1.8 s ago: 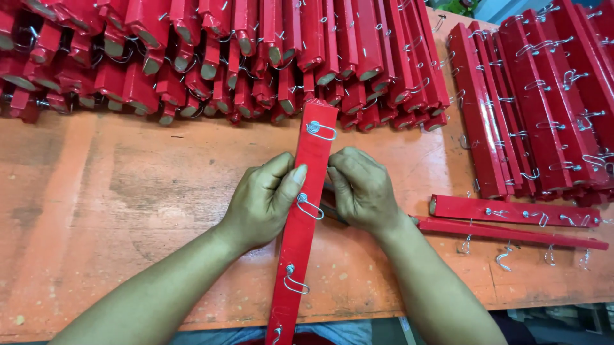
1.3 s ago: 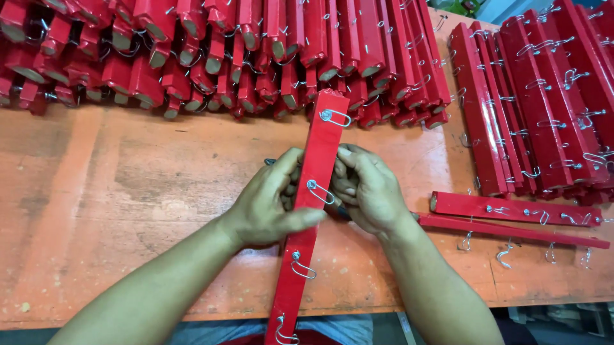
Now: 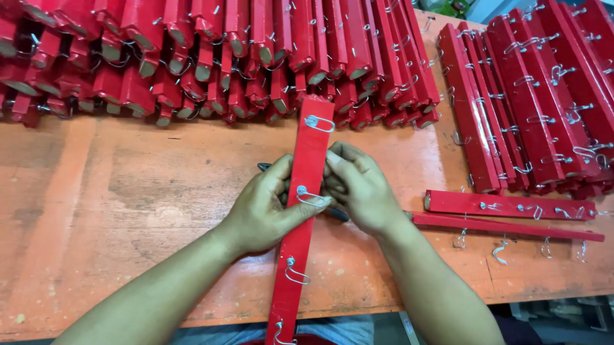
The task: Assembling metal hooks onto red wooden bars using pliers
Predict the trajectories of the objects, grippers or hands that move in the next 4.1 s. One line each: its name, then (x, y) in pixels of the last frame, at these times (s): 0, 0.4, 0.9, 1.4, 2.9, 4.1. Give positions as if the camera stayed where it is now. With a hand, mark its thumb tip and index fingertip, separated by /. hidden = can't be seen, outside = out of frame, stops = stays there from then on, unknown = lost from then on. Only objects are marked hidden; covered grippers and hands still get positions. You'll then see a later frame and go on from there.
right hand: (328, 157)/(322, 173) (324, 162)/(320, 158) (326, 152)/(324, 168) (327, 162)/(323, 159) (328, 154)/(320, 159) (334, 144)/(317, 163)

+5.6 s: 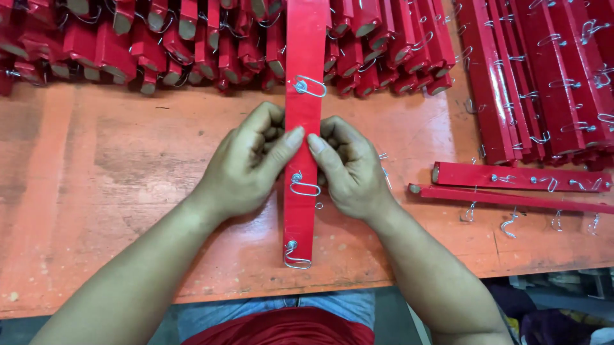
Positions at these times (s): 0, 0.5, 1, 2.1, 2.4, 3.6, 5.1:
red wooden bar with metal hooks: (305, 101) (250, 65) (250, 62) (260, 64) (243, 56) (255, 63) (249, 61)
left hand: (299, 134)/(297, 136) (244, 96)/(249, 94) (242, 98)/(251, 97) (252, 98)/(259, 98) (240, 91)/(252, 97) (250, 96)/(261, 104) (246, 94)/(256, 102)
right hand: (313, 139)/(312, 149) (289, 168)/(291, 184) (284, 173)/(275, 170) (290, 172)/(282, 188) (284, 186)/(275, 174) (289, 193)/(285, 191) (287, 172)/(284, 191)

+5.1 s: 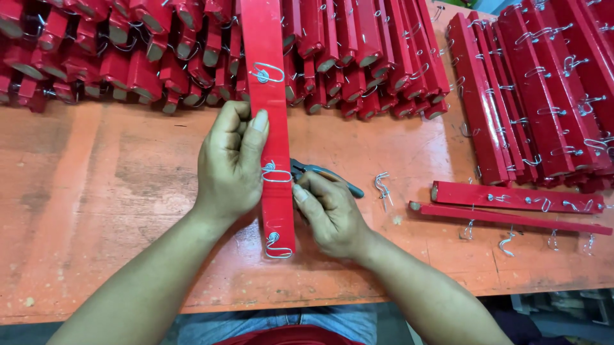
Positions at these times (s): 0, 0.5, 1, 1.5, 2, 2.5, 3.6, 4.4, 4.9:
red wooden bar with metal hooks: (268, 88) (269, 90) (277, 99) (270, 169) (197, 136) (261, 19) outside outside (408, 4)
red wooden bar with metal hooks: (477, 96) (477, 96) (477, 96) (477, 96) (477, 96) (477, 96) (477, 96) (477, 96) (474, 80)
left hand: (265, 117)/(272, 124) (265, 120)/(270, 126) (271, 126)/(278, 137) (255, 166)/(261, 156) (240, 105)/(252, 154) (306, 80)/(264, 36) (413, 49)/(416, 24) (422, 45)/(433, 14) (474, 117)/(496, 91)
right hand: (298, 187)/(294, 205) (296, 188)/(294, 206) (318, 169)/(314, 157) (366, 137)/(371, 119) (345, 170)/(364, 167) (359, 163)/(377, 160) (421, 8)/(429, 23) (435, 11)/(438, 33) (483, 111)/(493, 109)

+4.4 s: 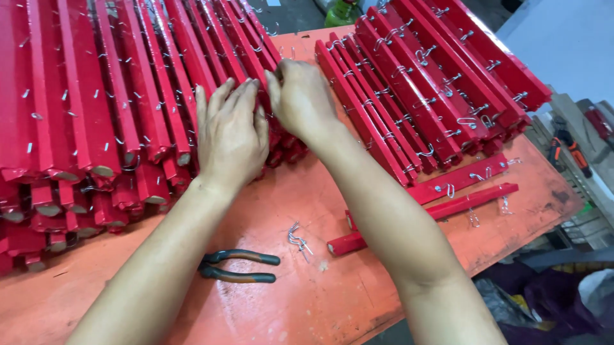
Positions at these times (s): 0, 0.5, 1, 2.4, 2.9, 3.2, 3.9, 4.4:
red wooden bar with metal hooks: (247, 53) (254, 63) (254, 63) hidden hidden hidden hidden hidden
red wooden bar with metal hooks: (355, 107) (350, 100) (353, 102) (182, 207) (212, 271) (210, 310) (186, 343) outside
left hand: (259, 113)/(257, 82) (356, 139)/(362, 112) (364, 138)/(369, 116) (158, 254)/(138, 277) (171, 334)/(156, 335) (7, 260)/(83, 231) (89, 259)/(125, 219) (126, 283)/(118, 240)
right hand: (267, 72)/(282, 87) (367, 126)/(377, 119) (374, 122)/(375, 120) (221, 170)/(221, 160) (193, 246)/(191, 250) (185, 319)/(186, 298) outside/(137, 304) outside/(152, 336)

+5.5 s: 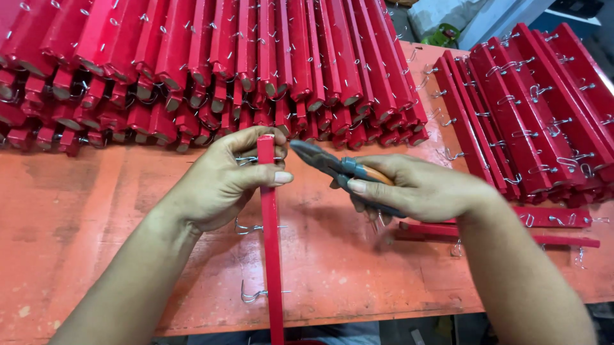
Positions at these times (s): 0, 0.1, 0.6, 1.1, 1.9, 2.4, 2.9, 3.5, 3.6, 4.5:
red wooden bar with metal hooks: (272, 249) (272, 248) (271, 248) (268, 245) (276, 259) (291, 260) (261, 272) (260, 291) (259, 291) (255, 272)
pliers with teal and orange handles: (345, 174) (345, 173) (335, 175) (322, 169) (293, 204) (314, 214) (309, 216) (306, 251) (306, 250) (286, 261)
left hand: (287, 177)/(285, 146) (287, 178)/(285, 145) (287, 177)/(285, 142) (282, 173)/(279, 141) (278, 145)/(276, 123) (283, 216)/(287, 174) (262, 233)/(260, 199) (280, 252)/(269, 220) (278, 253)/(269, 220) (268, 215)/(260, 197)
right hand: (353, 189)/(346, 197) (356, 187)/(367, 203) (351, 187)/(355, 201) (331, 172)/(353, 194) (303, 203)/(283, 220) (292, 245)/(294, 225) (313, 223)/(302, 226) (330, 250)/(345, 268) (327, 246)/(348, 269) (298, 257)/(274, 262)

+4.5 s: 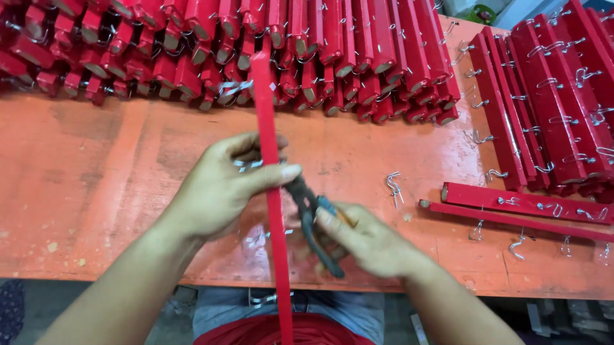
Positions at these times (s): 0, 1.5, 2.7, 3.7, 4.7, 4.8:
red wooden bar with metal hooks: (276, 225) (310, 137) (287, 137) (291, 137) (348, 137) (347, 137)
pliers with teal and orange handles: (312, 213) (348, 128) (354, 169) (330, 181) (385, 115) (384, 121)
left hand: (293, 169)/(285, 153) (330, 175)/(329, 127) (316, 173)/(305, 146) (307, 140)/(301, 111) (331, 187)/(326, 174) (340, 198)/(341, 185)
right hand: (320, 216)/(292, 221) (313, 191)/(317, 125) (369, 174)/(374, 198) (338, 192)/(324, 200) (373, 144)/(365, 135) (386, 128)/(372, 126)

